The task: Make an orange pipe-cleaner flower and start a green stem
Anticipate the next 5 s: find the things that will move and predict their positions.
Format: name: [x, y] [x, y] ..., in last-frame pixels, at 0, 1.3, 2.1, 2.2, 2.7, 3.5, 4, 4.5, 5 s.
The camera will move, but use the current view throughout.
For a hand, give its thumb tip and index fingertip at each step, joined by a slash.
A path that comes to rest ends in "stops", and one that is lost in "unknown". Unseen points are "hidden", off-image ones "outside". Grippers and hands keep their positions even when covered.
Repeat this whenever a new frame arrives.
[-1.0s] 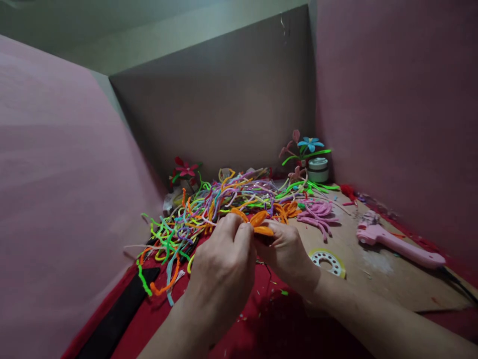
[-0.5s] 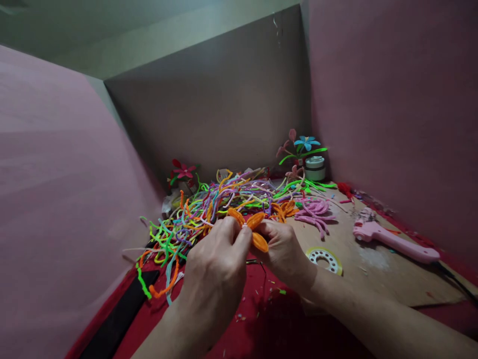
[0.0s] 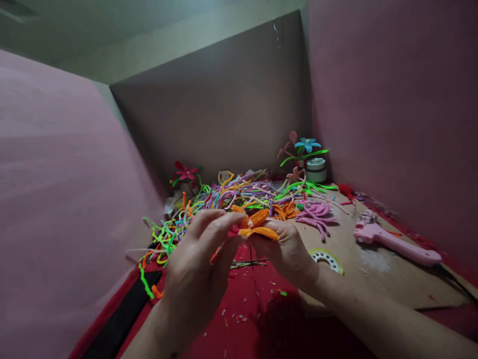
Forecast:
orange pipe-cleaner flower: [251, 225] [250, 241] [262, 238] [262, 240] [252, 229] [238, 198] [235, 207] [241, 207] [254, 216]
left hand: [236, 236]/[244, 220] [237, 246]/[233, 257] [254, 251]/[268, 267] [257, 258]/[267, 274] [259, 251]/[264, 265] [244, 214]/[248, 215] [241, 219]/[245, 224] [249, 222]/[254, 220] [260, 229]/[267, 226]
right hand: [247, 236]/[252, 246] [250, 248]/[247, 250] [258, 260]/[235, 233] [260, 265]/[233, 231] [257, 249]/[238, 243] [300, 190]/[300, 198] [288, 222]/[286, 222] [280, 222]/[288, 226] [269, 239]/[275, 243]

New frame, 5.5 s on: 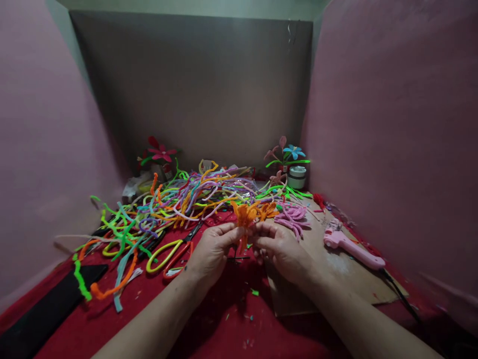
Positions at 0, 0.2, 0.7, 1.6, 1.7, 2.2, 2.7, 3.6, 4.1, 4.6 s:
orange pipe-cleaner flower: [243, 216] [250, 221] [246, 219] [239, 214] [239, 213] [237, 213] [237, 213] [243, 212] [244, 211] [253, 220]
orange pipe-cleaner petal: [252, 216] [257, 222] [256, 225] hidden hidden hidden hidden [257, 248] stops
orange pipe-cleaner petal: hidden hidden hidden [270, 205] [269, 206] [261, 213] [273, 210] [283, 186] [262, 216] [270, 230]
left hand: [247, 229]/[254, 229] [252, 236]/[256, 237] [250, 234]/[254, 237] [244, 227]/[246, 232] [244, 227]/[246, 232] [243, 226]/[244, 231] [242, 227]/[245, 233] [247, 225]/[251, 226] [248, 226]/[251, 231] [257, 236]/[261, 238]
right hand: [252, 242]/[251, 236] [263, 226]/[261, 224] [265, 227]/[267, 227] [283, 200]/[276, 199] [282, 201]/[275, 200] [274, 213]/[265, 205] [284, 201]/[277, 200] [297, 185]/[291, 180] [278, 218]/[275, 214] [284, 229]/[279, 222]

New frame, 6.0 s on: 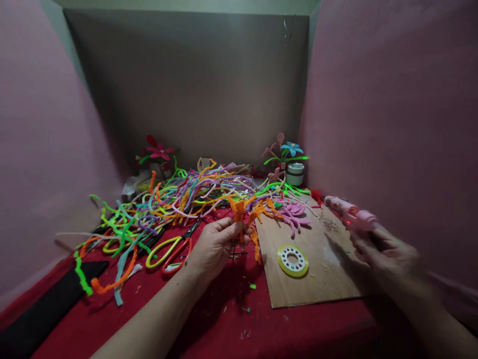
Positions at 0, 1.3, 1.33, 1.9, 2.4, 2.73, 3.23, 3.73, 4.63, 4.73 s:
orange pipe-cleaner flower: [238, 209] [209, 193] [210, 192] [213, 194] [213, 195] [213, 195] [214, 195] [214, 196] [207, 192] [207, 192]
pink hot glue gun: hidden [269, 211] [269, 211] [267, 212] [268, 213] [267, 212] [266, 213] [263, 214] [254, 222] [257, 221]
orange pipe-cleaner petal: [255, 212] [225, 196] [225, 195] [227, 198] [227, 199] [227, 199] [226, 200] [227, 200] [221, 197] [221, 197]
left hand: [245, 223]/[247, 224] [216, 208]/[218, 210] [217, 208]/[219, 211] [219, 209]/[221, 213] [219, 210]/[221, 214] [220, 210]/[222, 214] [220, 210]/[223, 213] [221, 210]/[224, 212] [216, 208]/[218, 211] [215, 207]/[216, 209]

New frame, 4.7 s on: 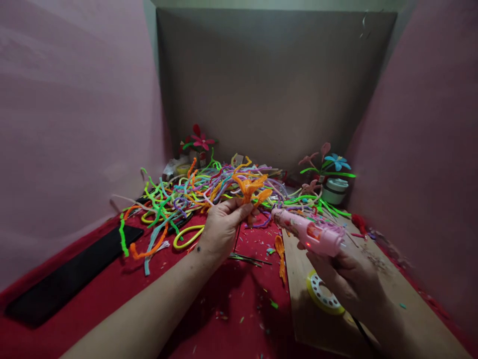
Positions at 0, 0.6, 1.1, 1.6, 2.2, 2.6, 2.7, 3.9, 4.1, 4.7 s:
orange pipe-cleaner flower: [249, 187] [253, 191] [273, 205] [274, 204] [280, 211] [284, 213] [285, 214] [287, 217] [290, 222] [289, 222]
pink hot glue gun: [312, 235] [389, 281] [411, 305] stops
orange pipe-cleaner petal: [262, 196] [270, 201] [298, 219] [306, 219] [309, 222] [305, 221] [305, 221] [308, 231] [310, 243] [298, 247]
left hand: [254, 205]/[255, 208] [260, 209]/[259, 208] [278, 230]/[280, 231] [278, 229]/[280, 235] [273, 231]/[274, 235] [272, 235]/[275, 238] [270, 234]/[273, 240] [273, 239]/[274, 251] [275, 241]/[277, 250] [280, 238]/[277, 254]
right hand: [309, 253]/[294, 225] [404, 300]/[390, 279] [302, 245]/[289, 236] [289, 235]/[291, 229] [288, 237]/[286, 245] [283, 233]/[280, 236] [283, 232]/[281, 236] [282, 231]/[290, 243] [282, 239]/[291, 245] [286, 237]/[284, 240]

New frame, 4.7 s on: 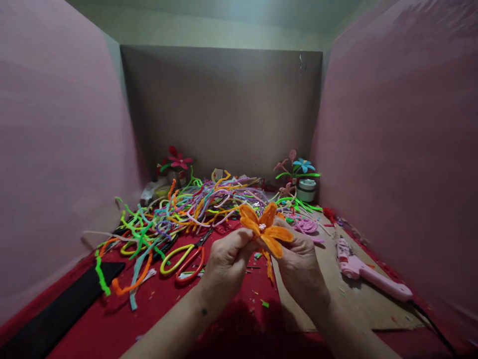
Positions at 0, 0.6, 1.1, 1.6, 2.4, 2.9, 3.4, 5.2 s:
orange pipe-cleaner flower: [263, 226] [262, 229] [265, 225] [255, 230] [252, 220] [248, 223] [247, 224] [281, 207]
left hand: [258, 241]/[257, 256] [242, 237]/[253, 221] [250, 238]/[253, 237] [249, 235]/[252, 228] [261, 234]/[257, 246] [251, 238]/[250, 224] [254, 241]/[254, 231] unknown
right hand: [262, 239]/[260, 242] [258, 236]/[252, 238] [260, 238]/[257, 244] [253, 238]/[249, 249] [258, 234]/[254, 250] [250, 234]/[243, 244] [251, 243]/[249, 256] [278, 221]/[280, 219]

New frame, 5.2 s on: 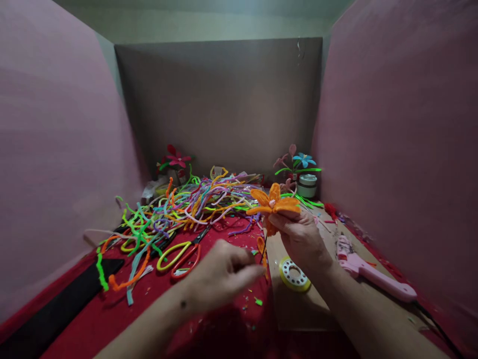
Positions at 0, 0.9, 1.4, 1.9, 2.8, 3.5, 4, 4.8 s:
orange pipe-cleaner flower: [273, 203] [253, 243] [256, 241] [255, 230] [253, 226] [251, 227] [253, 229] [256, 224]
right hand: [269, 218]/[271, 216] [256, 257]/[251, 255] [257, 253]/[252, 253] [255, 241]/[248, 244] [251, 241]/[248, 245] [251, 242]/[244, 244] [253, 245]/[243, 239] [254, 240]/[250, 241]

